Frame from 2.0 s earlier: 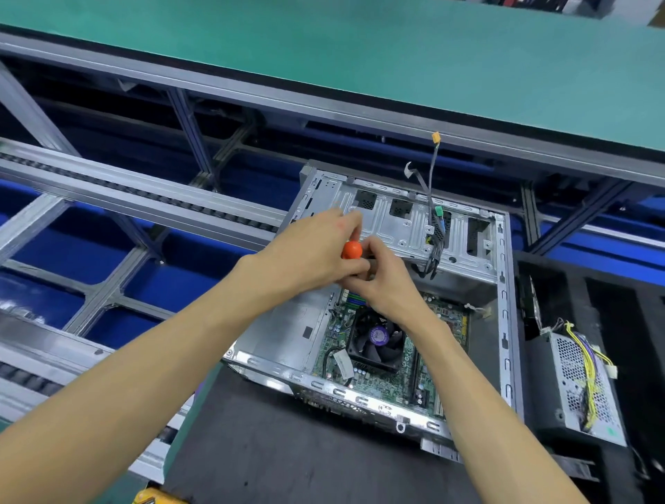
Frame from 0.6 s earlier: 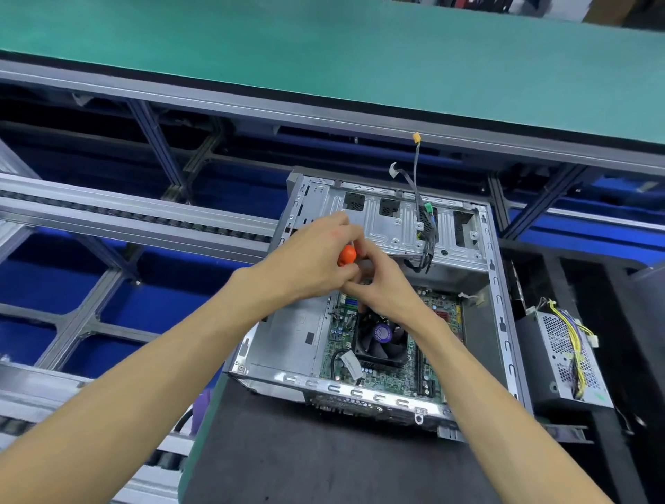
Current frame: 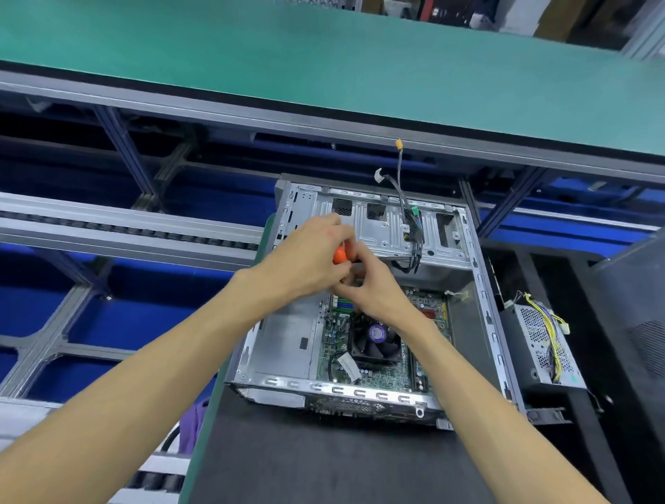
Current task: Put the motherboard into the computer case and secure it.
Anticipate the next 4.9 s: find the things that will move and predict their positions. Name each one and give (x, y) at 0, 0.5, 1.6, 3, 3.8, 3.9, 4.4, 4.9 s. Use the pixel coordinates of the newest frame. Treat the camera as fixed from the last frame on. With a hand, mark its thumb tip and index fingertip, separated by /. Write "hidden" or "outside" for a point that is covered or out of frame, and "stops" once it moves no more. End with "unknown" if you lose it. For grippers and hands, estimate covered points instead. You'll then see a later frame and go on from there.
orange and black screwdriver: (341, 257) (357, 250) outside outside (638, 342) (606, 333) (524, 307) (524, 291)
small screw: hidden hidden hidden hidden (522, 319) (493, 313) (425, 286) (438, 262)
left hand: (349, 261)/(352, 254) (376, 247)/(366, 227) (564, 458)/(560, 456) (620, 460)/(615, 462) (522, 316)/(518, 305) (495, 312)/(491, 305) (426, 288)/(424, 287) (438, 260)/(436, 263)
right hand: (328, 284)/(336, 261) (344, 277)/(350, 257) outside outside (648, 343)/(655, 347) (618, 334)/(619, 342) (536, 307)/(528, 310) (533, 291)/(524, 291)

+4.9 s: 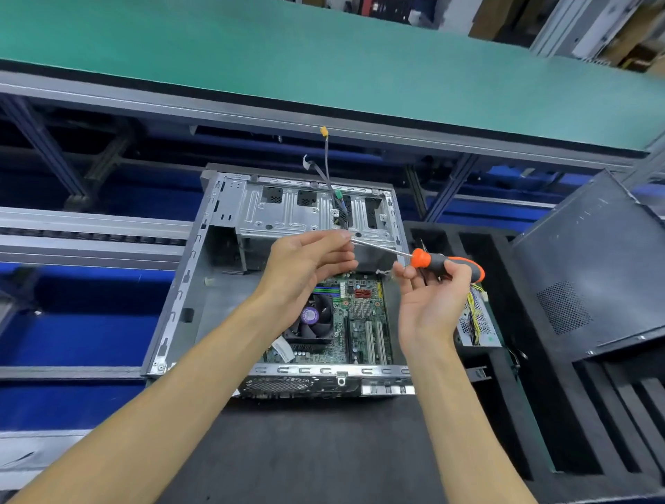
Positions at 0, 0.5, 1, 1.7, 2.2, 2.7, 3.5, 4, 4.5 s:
orange and black screwdriver: (429, 261) (431, 235) (378, 253) (372, 256) (363, 251) stops
small screw: (350, 239) (368, 272) hidden hidden hidden hidden hidden hidden hidden
left hand: (348, 237)/(350, 240) (334, 294)/(332, 282) (334, 311)/(326, 302) (335, 309)/(328, 299) (381, 244)/(356, 239) (373, 255)/(374, 235) (375, 259)/(372, 241) (361, 257)/(376, 253) (379, 258)/(378, 242)
right hand: (438, 261)/(428, 260) (429, 236)/(430, 232) (364, 266)/(375, 263) (360, 269)/(370, 262) (348, 269)/(371, 261) (346, 273)/(361, 260) stops

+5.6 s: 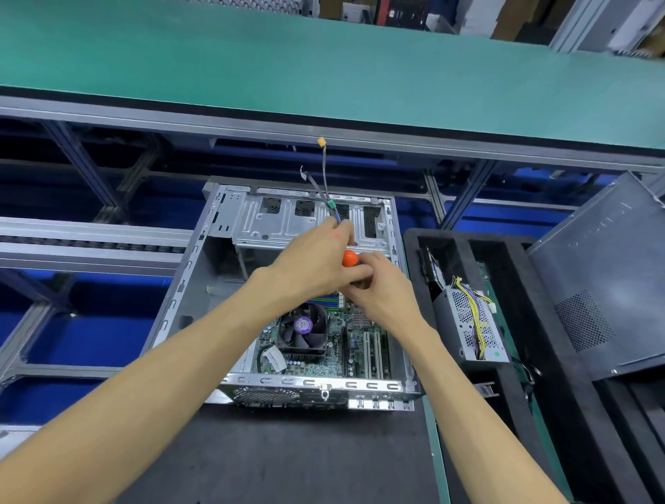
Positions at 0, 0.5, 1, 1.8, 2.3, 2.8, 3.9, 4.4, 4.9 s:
orange and black screwdriver: (350, 260) (352, 268) (419, 273) (600, 426) (624, 456) (645, 425) (448, 279) (428, 263) (416, 255)
small screw: hidden hidden hidden hidden hidden (526, 403) (349, 261) (339, 245) (333, 220)
left hand: (363, 267)/(352, 246) (359, 273)/(355, 261) (356, 250)/(358, 251) (486, 428)/(484, 432) (469, 438)/(471, 434) (531, 415)/(528, 422) (344, 258)/(350, 263) (336, 245)/(340, 247) (346, 229)/(351, 230)
right hand: (339, 282)/(349, 274) (337, 287)/(349, 284) (420, 256)/(416, 266) (608, 402)/(595, 411) (621, 431)/(626, 451) outside/(656, 416) (464, 263)/(454, 274) (444, 250)/(430, 257) (430, 245)/(417, 250)

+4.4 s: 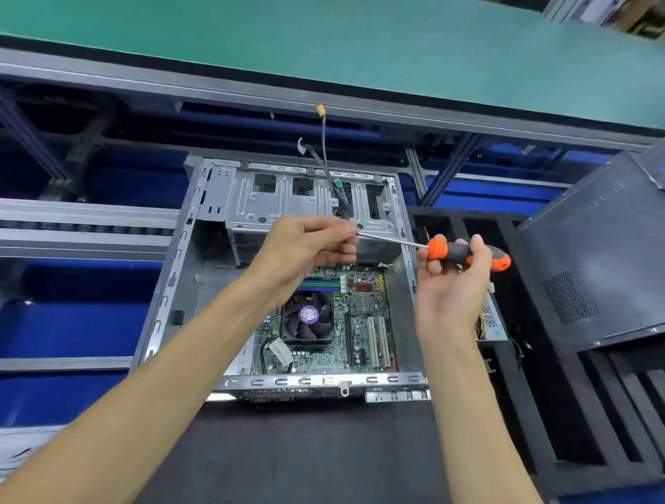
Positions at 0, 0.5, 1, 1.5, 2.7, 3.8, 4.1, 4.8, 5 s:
orange and black screwdriver: (449, 250) (434, 241) (456, 227) (401, 249) (395, 254) (397, 250) (399, 250) (399, 252) (401, 246)
small screw: (356, 233) (350, 204) (378, 269) hidden hidden hidden hidden hidden hidden
left hand: (354, 232)/(357, 234) (365, 215)/(369, 215) (338, 275)/(352, 280) (347, 300)/(354, 303) (348, 299)/(356, 304) (411, 252)/(401, 234) (404, 251)/(405, 241) (398, 252)/(414, 243) (413, 251)/(404, 237)
right hand: (467, 236)/(452, 244) (451, 231)/(435, 235) (464, 203)/(448, 224) (387, 250)/(409, 257) (375, 262)/(397, 257) (378, 267)/(408, 258) (377, 266)/(406, 256) (383, 267)/(397, 252) (380, 267)/(400, 255)

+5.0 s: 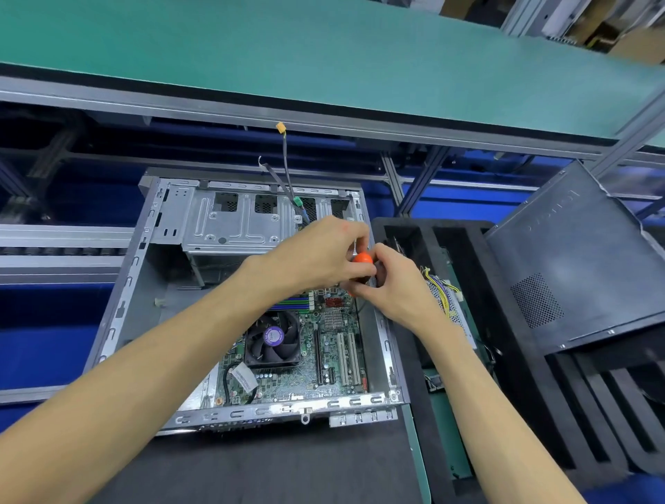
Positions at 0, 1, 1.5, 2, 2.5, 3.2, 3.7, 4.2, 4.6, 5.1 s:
orange and black screwdriver: (362, 263) (366, 261) (364, 259) (362, 265) (363, 263) (366, 267) (365, 269) (370, 268) (373, 202) (281, 237)
open metal computer case: (251, 298) (251, 298) (251, 298) (251, 298) (251, 298) (251, 298) (251, 298) (251, 298) (251, 298) (266, 310)
left hand: (372, 268)/(364, 254) (382, 269)/(366, 248) (375, 260)/(368, 252) (361, 265)/(376, 260) (385, 260)/(359, 243) (380, 273)/(378, 253) (381, 266)/(367, 256) (379, 268)/(378, 250) (238, 225)/(224, 208) (135, 301)/(116, 285)
right hand: (343, 284)/(362, 271) (345, 284)/(371, 272) (346, 278)/(358, 266) (353, 276)/(361, 272) (349, 280)/(363, 272) (354, 284)/(361, 274) (347, 287)/(359, 274) (344, 284)/(354, 274) (343, 198)/(364, 225) (269, 264)/(276, 229)

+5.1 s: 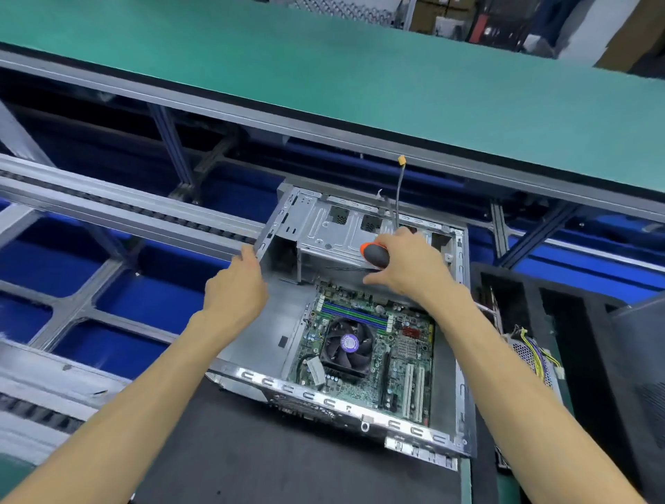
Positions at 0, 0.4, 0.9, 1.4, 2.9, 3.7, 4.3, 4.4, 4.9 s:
orange and black screwdriver: (378, 256) (361, 255) (380, 251) (393, 257) (566, 288) outside outside outside outside
open metal computer case: (348, 317) (348, 316) (360, 309) (361, 311) (351, 294) stops
left hand: (253, 277)/(244, 261) (245, 279)/(246, 259) (275, 229)/(294, 206) (321, 224)/(313, 223) (481, 315)/(451, 333) outside outside outside (599, 481)/(600, 489)
right hand: (362, 277)/(375, 248) (375, 262)/(373, 249) (391, 266)/(393, 248) (398, 271)/(401, 259) (539, 268)/(554, 303) outside outside outside outside

